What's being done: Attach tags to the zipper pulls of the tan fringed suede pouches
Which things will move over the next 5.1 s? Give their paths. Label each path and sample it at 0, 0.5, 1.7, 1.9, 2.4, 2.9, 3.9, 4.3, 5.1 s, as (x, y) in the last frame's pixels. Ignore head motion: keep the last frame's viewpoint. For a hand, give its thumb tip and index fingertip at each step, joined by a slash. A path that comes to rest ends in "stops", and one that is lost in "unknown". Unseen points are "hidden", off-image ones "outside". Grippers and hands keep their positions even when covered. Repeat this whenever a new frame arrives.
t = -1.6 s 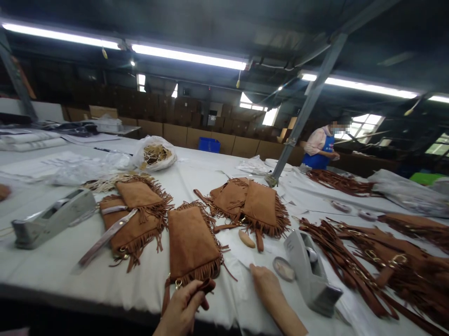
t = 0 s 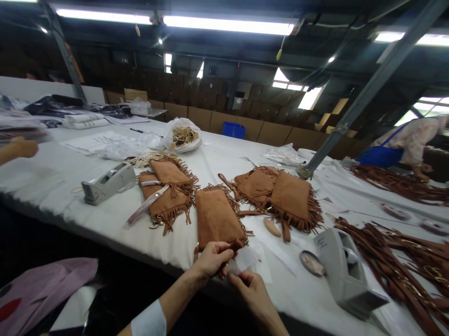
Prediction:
clear plastic sleeve: (243, 260) (236, 279) (240, 258) (243, 259) (254, 263) (228, 267) (181, 273) (180, 282) (181, 284)
left hand: (238, 249)/(237, 256) (236, 250)/(235, 256) (233, 260)/(235, 270) (233, 263)/(234, 274) (213, 277)/(224, 272) (190, 260)/(195, 266) (189, 267)/(190, 282) (195, 266)/(194, 279) (191, 270)/(187, 277)
right hand: (229, 273)/(235, 287) (226, 279)/(224, 272) (241, 258)/(236, 263) (239, 262)/(234, 261) (234, 266)/(231, 268) unknown

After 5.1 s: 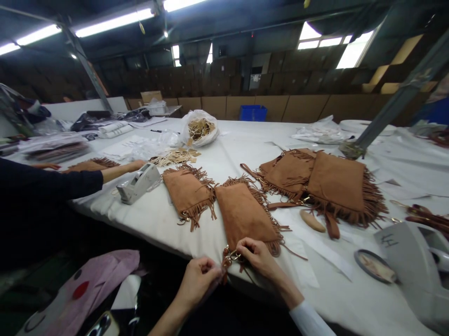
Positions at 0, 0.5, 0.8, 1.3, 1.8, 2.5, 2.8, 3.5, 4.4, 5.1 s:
clear plastic sleeve: (212, 287) (206, 298) (212, 277) (203, 294) (215, 274) (222, 275) (211, 293) (212, 287) (217, 287) (224, 268)
left hand: (221, 269)/(218, 276) (222, 274)/(218, 288) (217, 278)/(214, 281) (220, 270)/(217, 276) (226, 259)/(223, 268) (239, 243)/(234, 255) (240, 240)/(230, 248) (233, 236)/(228, 247) (229, 262)/(227, 267) (230, 262)/(231, 262)
right hand: (237, 244)/(240, 252) (242, 242)/(243, 248) (242, 242)/(242, 248) (241, 243)/(243, 251) (241, 243)/(244, 252) (241, 246)/(242, 259) (249, 237)/(242, 242) (226, 256)/(230, 263) (235, 239)/(238, 255) (229, 252)/(233, 263)

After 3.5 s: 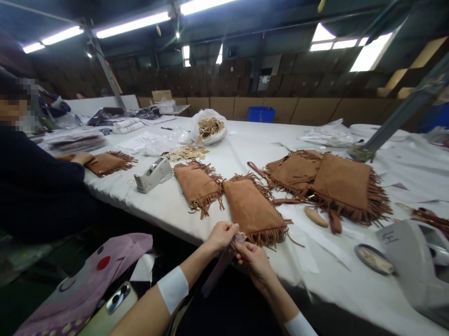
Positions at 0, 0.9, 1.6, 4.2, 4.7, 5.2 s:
clear plastic sleeve: (221, 267) (225, 268) (232, 253) hidden hidden (234, 256)
left hand: (241, 225)/(236, 235) (237, 246)/(234, 252) (238, 247)/(238, 248) unknown
right hand: (234, 242)/(237, 249) (243, 228)/(245, 243) (236, 240)/(240, 250) outside outside outside

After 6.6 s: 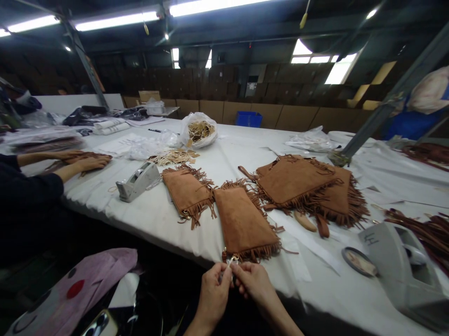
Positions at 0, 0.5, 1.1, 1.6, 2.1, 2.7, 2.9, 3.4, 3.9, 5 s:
clear plastic sleeve: (229, 272) (229, 266) (226, 267) (229, 269) (229, 270) (229, 296) (228, 296) (225, 294) (216, 289) (230, 269)
left hand: (231, 265)/(234, 278) (229, 266)/(233, 263) (227, 257)/(227, 270) (228, 261)/(230, 274) (226, 262)/(227, 275) (236, 262)/(237, 274) (236, 265)/(235, 272) (233, 267)/(233, 275) (229, 272)/(230, 267) (236, 259)/(234, 269)
right hand: (231, 259)/(235, 272) (230, 258)/(235, 275) (251, 255)/(248, 264) (228, 265)/(228, 255) (231, 264)/(239, 248) (234, 248)/(235, 238) (234, 244)/(233, 237) (235, 247)/(232, 239) (242, 254)/(237, 250) (238, 259)/(233, 245)

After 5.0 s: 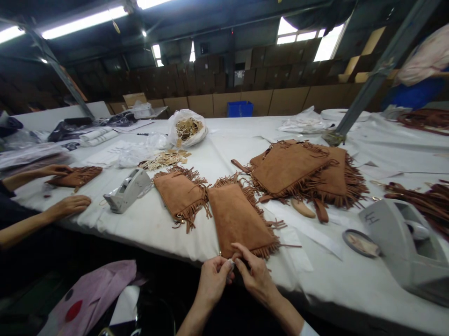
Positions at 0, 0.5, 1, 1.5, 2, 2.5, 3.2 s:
clear plastic sleeve: (229, 270) (205, 313) (223, 272) (228, 266) (226, 270) (215, 287) (219, 282)
left hand: (233, 258)/(233, 268) (211, 273)/(216, 278) (215, 272)/(211, 271) (223, 266)/(227, 265) (219, 269)/(217, 265) (214, 266)/(216, 267) (211, 240)/(213, 229)
right hand: (236, 259)/(230, 245) (229, 252)/(225, 251) (235, 250)/(229, 247) (236, 256)/(228, 251) (235, 258)/(227, 250) (221, 271)/(213, 259) (223, 258)/(217, 250)

